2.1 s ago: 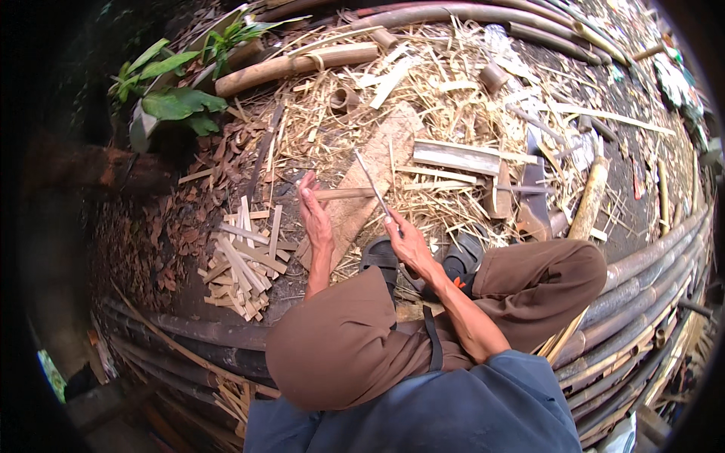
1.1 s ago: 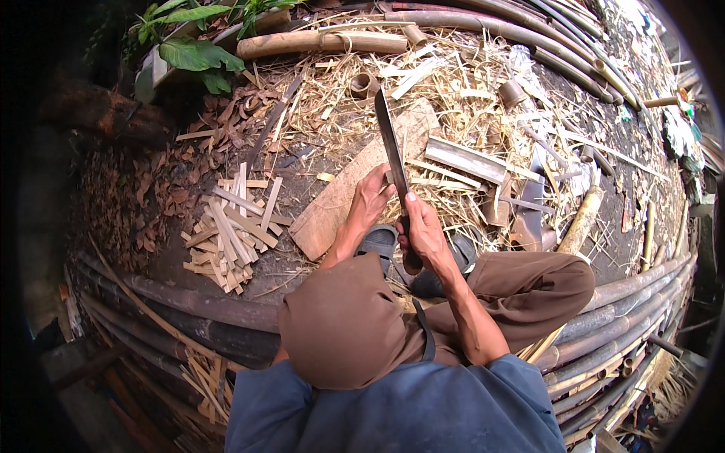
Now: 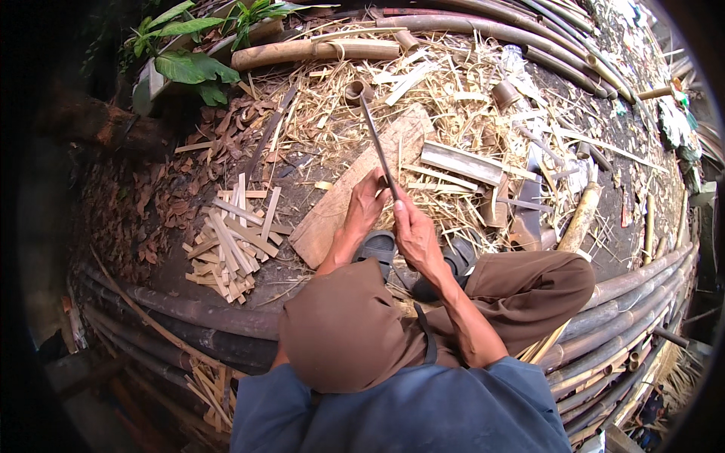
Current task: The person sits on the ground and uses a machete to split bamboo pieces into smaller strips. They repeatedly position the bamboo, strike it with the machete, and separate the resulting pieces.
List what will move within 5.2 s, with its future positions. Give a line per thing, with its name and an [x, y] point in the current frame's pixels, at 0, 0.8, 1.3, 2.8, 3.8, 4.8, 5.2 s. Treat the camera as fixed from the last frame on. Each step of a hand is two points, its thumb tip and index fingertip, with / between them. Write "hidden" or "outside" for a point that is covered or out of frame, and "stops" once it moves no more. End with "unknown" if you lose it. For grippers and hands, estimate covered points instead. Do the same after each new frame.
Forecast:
machete: [383, 165] [385, 136] [382, 161] [378, 191] [367, 222] [387, 209] [388, 206]
short bamboo strip: [382, 185] [388, 166] [385, 176] [400, 156] [348, 187] [302, 194] [236, 233]
left hand: [391, 189]/[387, 180] [365, 220]/[341, 193] [352, 222]/[346, 208] [419, 148]/[409, 146] [327, 181]/[332, 191] [263, 214]/[277, 211] [304, 225]/[299, 224]
right hand: [399, 203]/[393, 187] [398, 197]/[400, 175] [393, 194]/[396, 184] [408, 210]/[406, 202] [379, 233]/[380, 234] [399, 234]/[401, 241] [400, 234]/[403, 240]

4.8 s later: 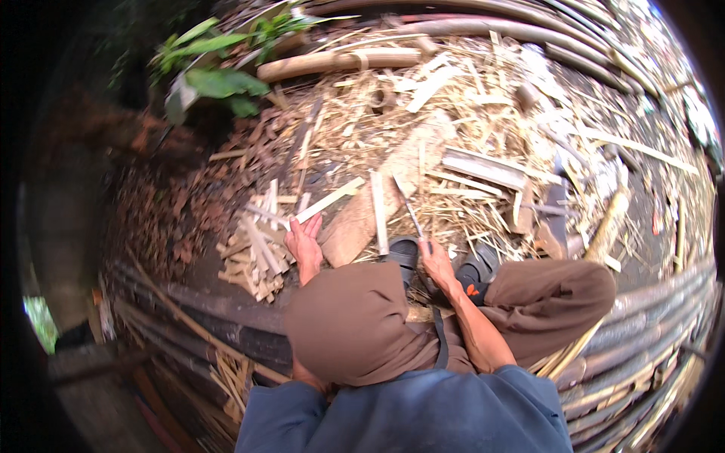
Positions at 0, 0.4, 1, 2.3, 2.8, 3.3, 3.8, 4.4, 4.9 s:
machete: [411, 215] [413, 213] [412, 214] [408, 180] [405, 183] [403, 184] [400, 180] [398, 170] [394, 167]
short bamboo strip: [328, 200] [266, 236] hidden hidden hidden hidden hidden hidden hidden
short bamboo strip: [379, 213] [379, 213] [356, 189] [384, 195] [398, 197] [397, 197] [399, 196] [399, 189] [393, 188]
left hand: [291, 219]/[304, 216] [331, 230]/[327, 229] [363, 187]/[361, 181] [399, 193]/[392, 192] [409, 200]/[404, 191] [409, 200]/[405, 189] [407, 199]/[408, 189] [401, 196]/[401, 182] [368, 237]/[355, 218]
right hand: [423, 240]/[425, 247] [424, 240]/[428, 246] [423, 242]/[428, 252] [412, 222]/[416, 190] [417, 208]/[405, 219] [416, 209]/[405, 221] [413, 211]/[407, 198] [408, 211]/[407, 189] [408, 201]/[416, 181]

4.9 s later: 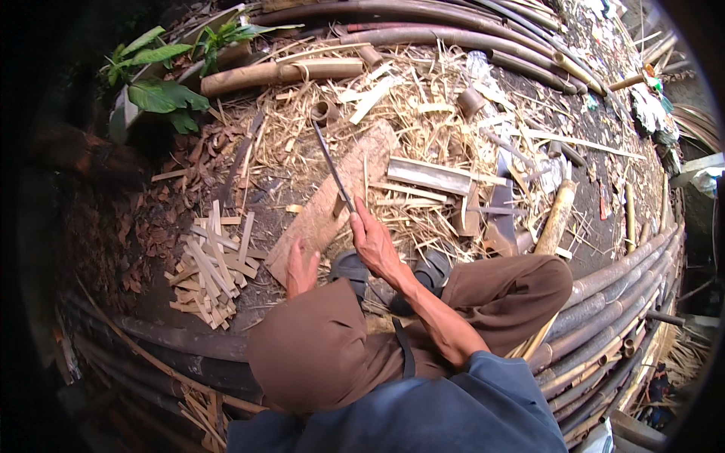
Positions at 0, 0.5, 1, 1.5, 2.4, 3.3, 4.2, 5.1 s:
machete: [339, 181] [333, 188] [357, 181] [351, 198] [345, 221] [315, 229] [341, 227] [351, 226]
short bamboo strip: [340, 204] [340, 190] [360, 184] [355, 190] [343, 192] [314, 202] [311, 203] [308, 206]
left hand: [316, 253]/[301, 235] [343, 199]/[327, 175] [374, 174]/[364, 162] [376, 179]/[369, 174] [353, 175]/[347, 169] [281, 199]/[291, 206] [283, 198]/[293, 213] [278, 204]/[281, 204]
right hand: [356, 215]/[362, 194] [346, 221]/[359, 195] [370, 219]/[375, 205] [364, 229]/[365, 219] [362, 241]/[362, 227] [340, 253]/[343, 258] [358, 251]/[361, 259] [364, 249]/[367, 256]

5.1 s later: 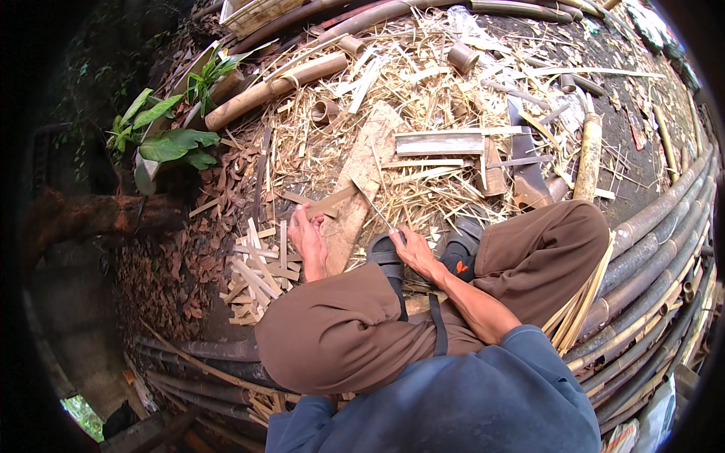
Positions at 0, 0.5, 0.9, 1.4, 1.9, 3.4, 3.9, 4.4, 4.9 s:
machete: [377, 212] [379, 210] [385, 209] [376, 216] [382, 217] [371, 223] [395, 194] [382, 205] [360, 181]
short bamboo strip: [330, 203] [340, 205] [284, 224] hidden hidden hidden hidden hidden hidden
short bamboo strip: [308, 204] [308, 204] [308, 204] [300, 199] [294, 195] hidden [329, 198] [347, 197] [365, 195]
left hand: [300, 208]/[304, 207] [313, 208]/[319, 206] [267, 257]/[269, 250] [303, 199]/[302, 199] [292, 192]/[287, 187] [303, 204]/[308, 197] [308, 189]/[307, 185] [344, 191]/[345, 181] [370, 198]/[365, 198]
right hand: [393, 231]/[400, 237] [393, 232]/[402, 235] [405, 227]/[414, 233] [396, 245]/[387, 233] [392, 235]/[397, 236] [378, 244]/[386, 240] [402, 216]/[406, 222] [379, 224]/[380, 190] [379, 204]/[382, 226]

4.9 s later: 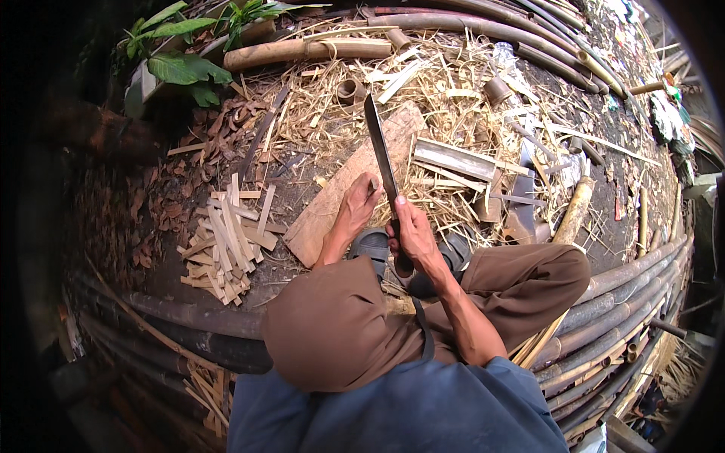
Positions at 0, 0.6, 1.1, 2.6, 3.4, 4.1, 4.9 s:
machete: [386, 170] [384, 170] [381, 165] [366, 161] [394, 152] [400, 166] [378, 186]
short bamboo strip: [375, 185] [378, 186] [378, 184] [374, 178] [426, 158] [432, 162] [429, 168]
left hand: [381, 189]/[375, 188] [383, 194]/[382, 180] [382, 193]/[382, 181] [354, 187]/[342, 170] [416, 156]/[410, 149] [424, 166]/[419, 161] [418, 175]/[415, 168]
right hand: [399, 198]/[392, 221] [399, 197]/[391, 219] [395, 198]/[382, 193] [380, 189]/[384, 177] [399, 189]/[400, 190] [407, 199]/[410, 203] [387, 218]/[389, 220]

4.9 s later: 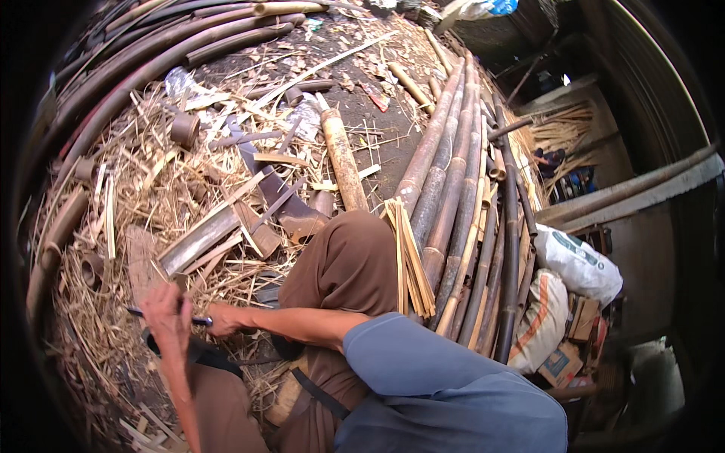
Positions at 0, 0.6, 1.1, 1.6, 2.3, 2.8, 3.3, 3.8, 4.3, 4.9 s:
machete: [181, 318] [182, 323] [188, 325] [179, 323] [190, 363] [213, 350] [190, 361] [186, 353] [191, 346] [188, 362]
short bamboo strip: [179, 306] [167, 280] [178, 272] [160, 281] [157, 323] [158, 356] [148, 357] [140, 358] [140, 361] [150, 370]
left hand: [185, 300]/[176, 300] [179, 269]/[171, 271] [187, 261]/[187, 274] [169, 271]/[169, 278] unknown
right hand: [213, 333]/[216, 330] [212, 342]/[214, 336] [219, 340]/[210, 327] [208, 338]/[202, 323] [221, 370]/[223, 359] [233, 355]/[230, 340] [216, 370]/[219, 365] [208, 364]/[212, 357] [210, 356]/[213, 348] [217, 364]/[220, 355]

